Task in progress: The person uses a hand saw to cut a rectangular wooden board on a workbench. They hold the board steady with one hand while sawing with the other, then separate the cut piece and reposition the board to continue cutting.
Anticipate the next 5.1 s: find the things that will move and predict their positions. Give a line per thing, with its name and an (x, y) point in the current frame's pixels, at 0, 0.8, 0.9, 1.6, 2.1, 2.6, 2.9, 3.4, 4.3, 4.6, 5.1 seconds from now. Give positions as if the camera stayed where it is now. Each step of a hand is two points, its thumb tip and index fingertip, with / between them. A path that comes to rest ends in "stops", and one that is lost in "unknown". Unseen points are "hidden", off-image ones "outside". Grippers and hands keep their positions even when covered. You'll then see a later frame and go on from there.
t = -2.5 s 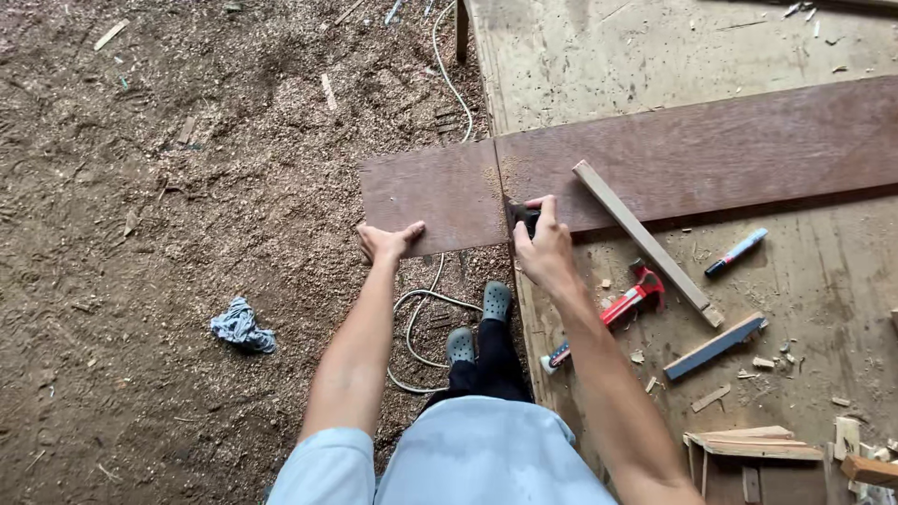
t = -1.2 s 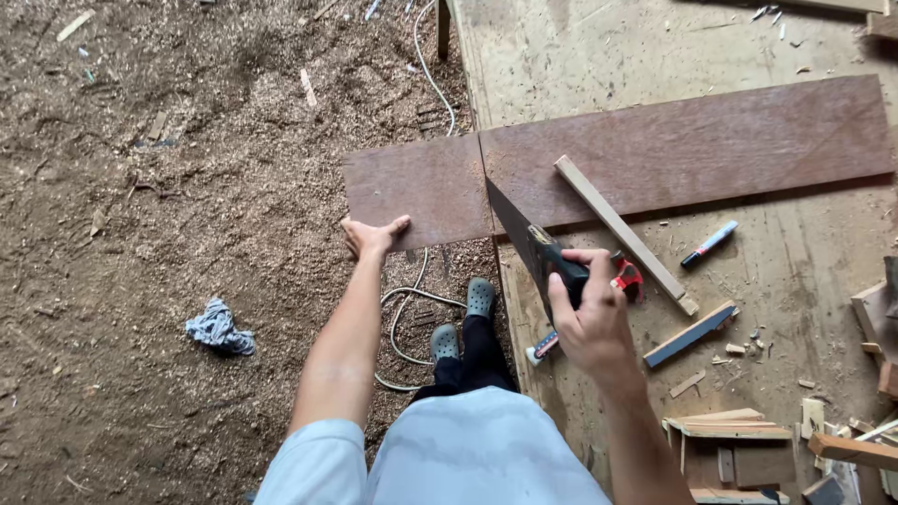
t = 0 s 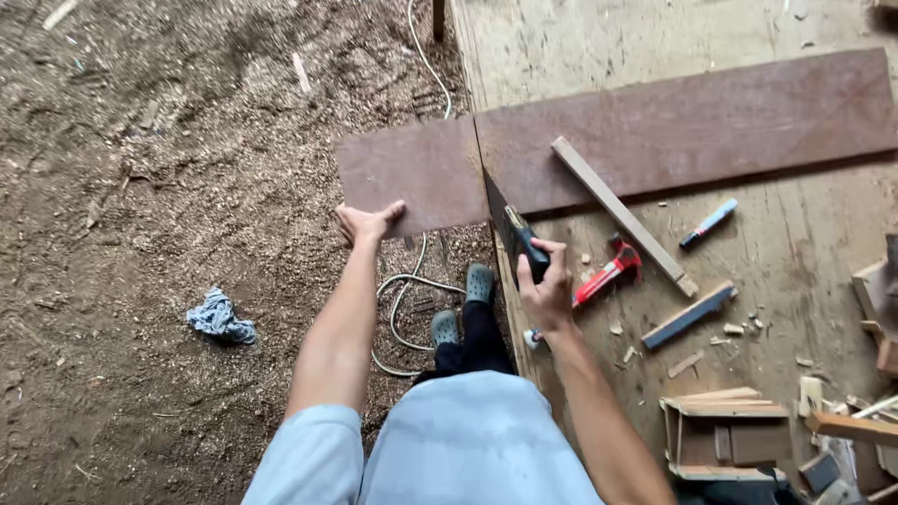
hand saw with black handle: (511, 227) (509, 239) (514, 252) (514, 278) (509, 237) (504, 219) (508, 275) (507, 229) (522, 279) (507, 231) (505, 242)
short reddish-brown board piece: (413, 175) (411, 173) (415, 176) (413, 172) (414, 176) (411, 173) (407, 182) (412, 176) (411, 189) (415, 195) (413, 198)
left hand: (405, 210)/(354, 215) (405, 204)/(350, 204) (404, 204)/(347, 206) (404, 206)/(353, 208) (406, 206)/(353, 207) (405, 210)/(354, 212) (401, 212)/(347, 215) (407, 210)/(352, 212) (406, 224)/(349, 226) (408, 230)/(355, 232) (407, 231)/(349, 240)
right hand: (521, 260)/(534, 245) (522, 299)/(549, 271) (524, 307)/(547, 277) (525, 337)/(538, 306) (522, 299)/(533, 266) (513, 274)/(523, 243) (531, 348)/(544, 315) (520, 278)/(529, 249) (543, 336)/(551, 303) (523, 287)/(522, 264) (522, 306)/(528, 275)

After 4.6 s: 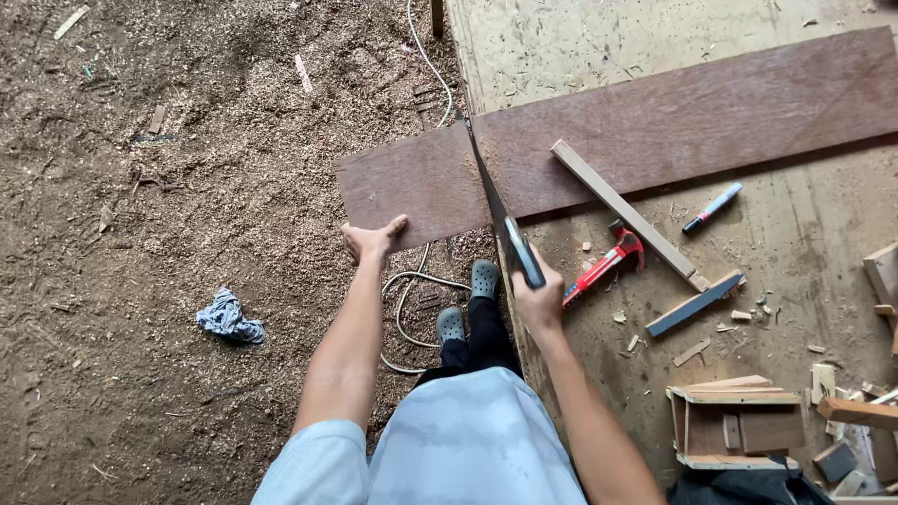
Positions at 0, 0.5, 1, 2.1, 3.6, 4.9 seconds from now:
hand saw with black handle: (502, 217) (500, 228) (504, 211) (472, 221) (694, 168) (760, 223)
short reddish-brown board piece: (413, 187) (411, 190) (396, 175) (385, 207) (620, 86) (697, 133)
left hand: (406, 221)/(354, 225) (406, 223)/(348, 233) (400, 214)/(346, 236) (367, 217)/(353, 218) (558, 48)/(557, 77) (613, 101)/(605, 104)
right hand: (520, 273)/(518, 250) (519, 292)/(524, 261) (528, 284)/(537, 250) (490, 276)/(497, 246) (646, 229)/(670, 218) (649, 241)/(714, 235)

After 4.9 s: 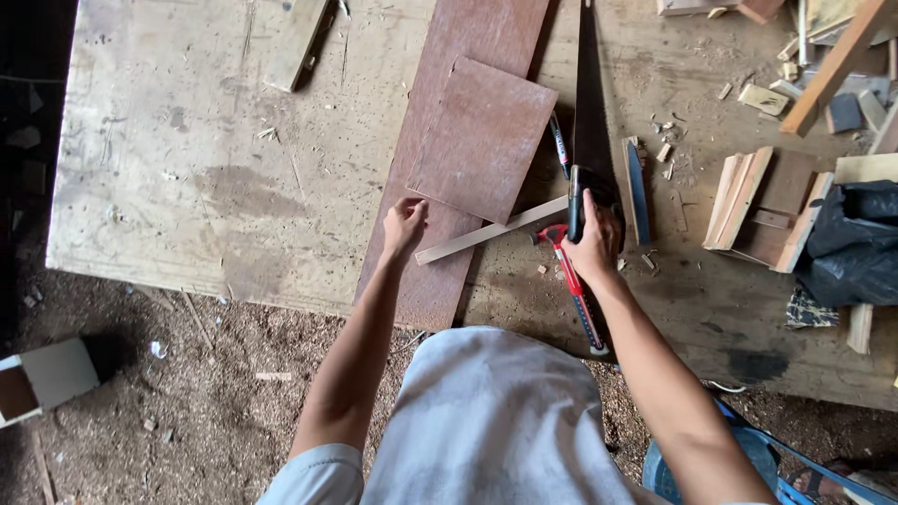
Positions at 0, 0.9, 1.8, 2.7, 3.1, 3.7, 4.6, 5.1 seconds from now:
hand saw with black handle: (591, 133) (600, 172) stops
short reddish-brown board piece: (481, 139) (470, 153) (400, 197) (435, 225) (438, 223) (417, 236) (478, 237) (478, 249)
long pale wooden stick: (494, 230) (494, 230) (529, 149) (559, 183) stops
left hand: (423, 204)/(421, 204) (418, 190)/(396, 172) (367, 247)/(336, 231) (376, 260)/(370, 244) (379, 254)/(365, 242) (347, 272)/(351, 264) (419, 294)/(422, 289) (416, 307)/(419, 300)
right hand: (565, 235)/(587, 189) (493, 214)/(498, 209) (521, 238)/(529, 218) (461, 280)/(469, 287) (454, 276)/(478, 265) (444, 294)/(457, 286) (523, 277)/(536, 259) (519, 297)/(531, 277)

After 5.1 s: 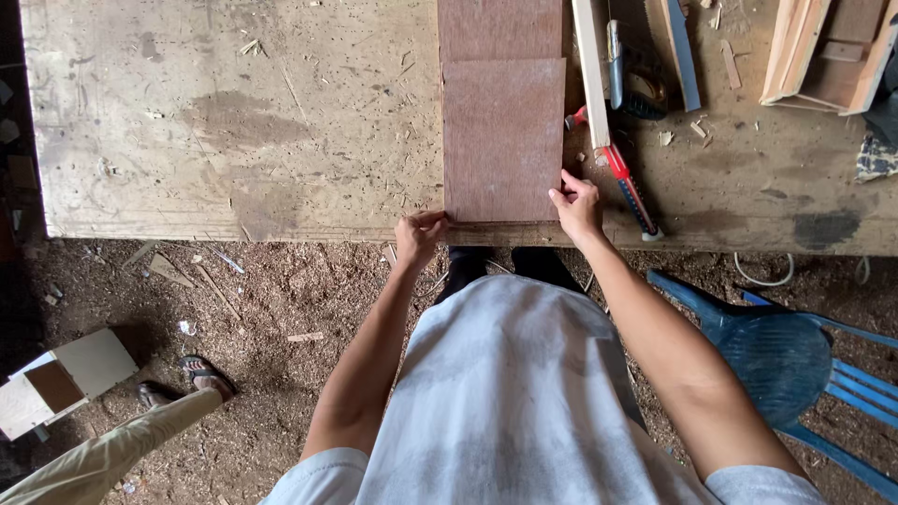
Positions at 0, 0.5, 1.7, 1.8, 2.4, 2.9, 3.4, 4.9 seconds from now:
short reddish-brown board piece: (504, 140) (502, 144) (503, 92) (504, 73) (504, 133) (501, 142) stops
left hand: (442, 219)/(444, 212) (443, 224)/(443, 219) (450, 163)/(443, 151) (451, 151)/(444, 144) (453, 192)/(448, 191) (452, 197)/(434, 182) (447, 203)/(443, 199) (456, 225)/(446, 201)
right hand: (552, 193)/(563, 170) (551, 202)/(561, 185) (554, 149)/(570, 117) (555, 144)/(572, 112) (549, 193)/(566, 157) (546, 199)/(563, 168) (544, 200)/(560, 171) (541, 230)/(565, 186)

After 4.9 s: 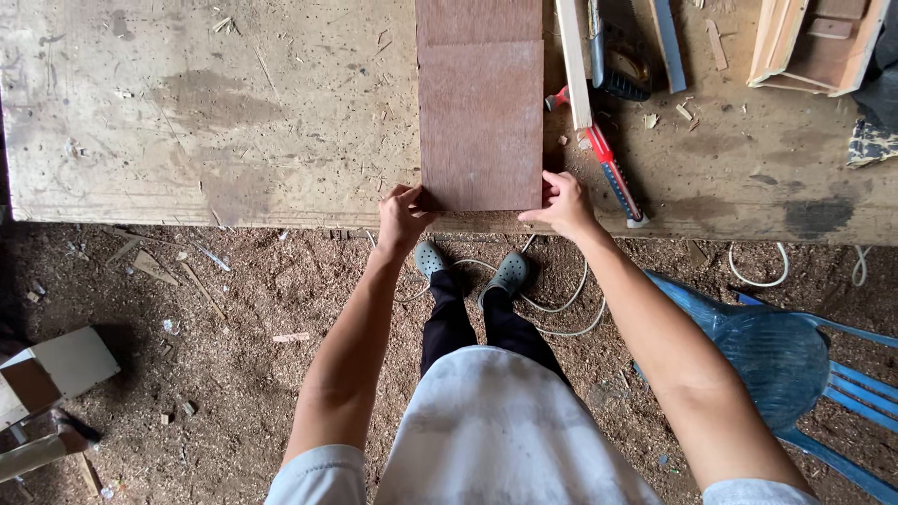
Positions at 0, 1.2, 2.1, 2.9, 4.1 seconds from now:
hand saw with black handle: (619, 45) (619, 45) (619, 45) outside (426, 106)
long reddish-brown board: (478, 21) (479, 11) outside outside (460, 41)
short reddish-brown board piece: (481, 126) (477, 147) (477, 150) (475, 143) (472, 177)
left hand: (433, 209)/(423, 184) (424, 216)/(415, 209) (445, 140)/(407, 123) (474, 114)/(426, 111) (427, 223)/(443, 227)
right hand: (521, 215)/(546, 170) (517, 219)/(537, 196) (533, 138)/(535, 131) (598, 97)/(615, 62) (498, 167)/(493, 146)

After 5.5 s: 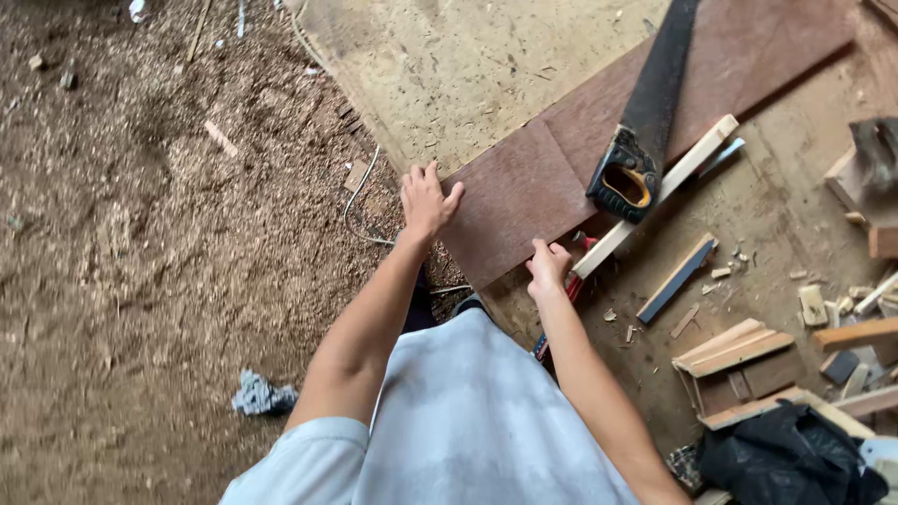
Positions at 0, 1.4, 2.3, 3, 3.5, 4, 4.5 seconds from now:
hand saw with black handle: (651, 109) (651, 109) (651, 109) (651, 109) (632, 112) (624, 107) (454, 196)
long reddish-brown board: (688, 91) (688, 91) (688, 91) (688, 91) (606, 156) (530, 184) (447, 246)
short reddish-brown board piece: (514, 201) (472, 193) (472, 193) (472, 193) (472, 205) (467, 208) (381, 254)
left hand: (460, 188)/(434, 167) (559, 248)/(564, 235) (509, 214)/(507, 214) (451, 198)/(458, 207) (422, 217)/(398, 237) (427, 220)/(410, 240) (339, 265)/(330, 274)
right hand: (534, 242)/(537, 248) (586, 265)/(579, 248) (528, 235)/(523, 217) (606, 211)/(609, 217) (587, 207)/(601, 180) (591, 177)/(606, 181) (488, 267)/(499, 269)

